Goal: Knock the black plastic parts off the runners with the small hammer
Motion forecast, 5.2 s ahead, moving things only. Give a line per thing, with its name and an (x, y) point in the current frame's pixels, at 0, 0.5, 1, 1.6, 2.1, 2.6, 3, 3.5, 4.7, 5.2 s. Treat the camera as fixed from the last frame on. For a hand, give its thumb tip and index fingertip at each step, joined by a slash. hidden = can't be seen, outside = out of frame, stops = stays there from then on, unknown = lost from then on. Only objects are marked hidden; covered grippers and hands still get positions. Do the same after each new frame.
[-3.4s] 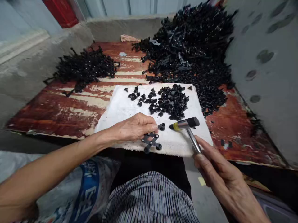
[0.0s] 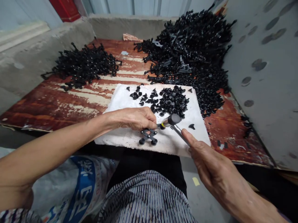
small hammer with yellow tip: (182, 134) (184, 139) (191, 148) (210, 152) (209, 151) (205, 148) (211, 136) (208, 128) hidden hidden
black plastic cross linkage: (149, 134) (162, 150) (165, 146) (166, 136) (168, 136) (167, 134) (166, 133) (165, 133) hidden hidden
left hand: (155, 131)/(147, 132) (165, 141)/(157, 147) (168, 140)/(157, 151) (173, 132)/(167, 140) (174, 133)/(166, 141) (171, 133)/(164, 139) (171, 134)/(161, 136) (170, 134)/(160, 137) (119, 48)/(117, 48) (149, 73)/(149, 68)
right hand: (197, 157)/(188, 131) (178, 142)/(176, 140) (177, 153)/(178, 152) (204, 152)/(196, 151) (203, 152)/(195, 152) (204, 156)/(201, 136) (220, 156)/(215, 129) (215, 158)/(214, 129) unknown

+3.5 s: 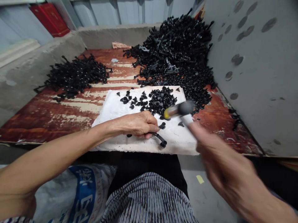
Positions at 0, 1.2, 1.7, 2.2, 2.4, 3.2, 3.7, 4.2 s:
small hammer with yellow tip: (188, 124) hidden hidden (218, 124) (197, 122) (175, 129) (177, 133) (179, 133)
black plastic cross linkage: hidden hidden hidden (142, 92) (160, 125) (148, 129) (143, 125) (145, 122)
left hand: (159, 133)/(149, 137) (105, 57)/(103, 57) (138, 77)/(136, 72) (142, 102)/(147, 101) (153, 132)/(161, 134) (148, 133)/(145, 149) (148, 116)/(144, 125) (147, 115)/(144, 123)

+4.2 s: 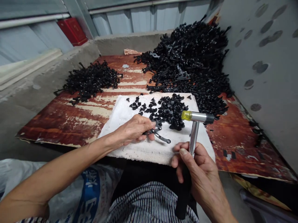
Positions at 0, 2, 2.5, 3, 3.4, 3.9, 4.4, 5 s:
small hammer with yellow tip: (192, 147) (178, 127) (184, 131) (182, 125) (186, 138) (189, 139) (190, 139) (185, 136)
black plastic cross linkage: (155, 131) (152, 132) (151, 134) (157, 138) (147, 118) (148, 116) stops
left hand: (156, 123)/(153, 132) (153, 124)/(147, 130) (154, 128)/(149, 136) (156, 135)/(151, 133) (151, 119)/(146, 119) (150, 116)/(146, 115) stops
right hand: (180, 146)/(180, 149) (193, 144)/(180, 119) (185, 139)/(174, 126) (168, 131)/(173, 136) (175, 135)/(172, 140) (178, 138)/(180, 146) (179, 139)/(179, 146) (184, 141)/(179, 124)

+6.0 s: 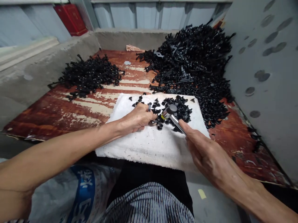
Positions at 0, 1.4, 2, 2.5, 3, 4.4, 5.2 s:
small hammer with yellow tip: hidden (209, 147) (209, 147) (208, 146) (201, 144) (195, 135) (200, 148)
black plastic cross linkage: (153, 119) (165, 135) (164, 135) (164, 135) (162, 134) (171, 151) (163, 143)
left hand: (156, 117)/(153, 116) (165, 127)/(163, 132) (166, 127)/(162, 133) (164, 126)/(162, 134) (164, 127)/(159, 132) (178, 144)/(167, 150) (167, 135)/(166, 143)

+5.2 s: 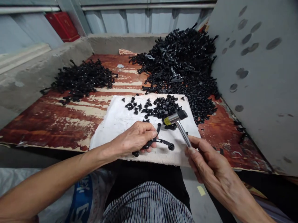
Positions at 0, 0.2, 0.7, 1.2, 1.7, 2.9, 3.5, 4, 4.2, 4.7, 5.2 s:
small hammer with yellow tip: (187, 141) (186, 142) (198, 148) (194, 150) (195, 150) (184, 134) (190, 141) (214, 130) (209, 126) (213, 127) (217, 139)
left hand: (157, 132)/(156, 139) (158, 133)/(156, 141) (161, 137)/(155, 142) (164, 135)/(159, 142) (164, 136)/(159, 142) (162, 137)/(154, 143) (160, 138)/(152, 144) (108, 54)/(106, 57) (145, 86)/(146, 85) (143, 79)/(147, 79) (160, 112)/(169, 111)
right hand: (187, 147)/(181, 142) (188, 150)/(181, 141) (198, 152)/(191, 147) (195, 153)/(187, 147) (196, 152)/(188, 147) (202, 160)/(195, 134) (197, 155)/(190, 136) (211, 130)/(210, 125) (207, 129)/(205, 125) (212, 130)/(207, 127) (213, 137)/(203, 140)

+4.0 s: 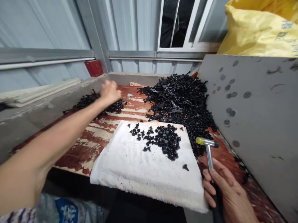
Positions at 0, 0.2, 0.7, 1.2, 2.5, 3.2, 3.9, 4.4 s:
small hammer with yellow tip: (210, 165) (206, 160) (210, 162) (211, 176) (186, 150) (176, 168) (169, 174) (171, 178)
black plastic cross linkage: hidden hidden hidden (172, 152) (156, 144) (135, 154) (128, 163) (127, 166)
left hand: (124, 92)/(122, 92) (149, 115)/(150, 114) (148, 109)/(151, 109) (160, 142)/(168, 142) (166, 140)/(160, 141) (140, 153)/(142, 156) (133, 158)/(128, 164) (133, 159)/(127, 166)
right hand: (206, 166)/(208, 160) (204, 164)/(204, 159) (208, 166)/(206, 162) (205, 173)/(200, 176) (185, 156)/(183, 149) (178, 178)/(171, 165) (172, 191)/(166, 171) (173, 197)/(169, 177)

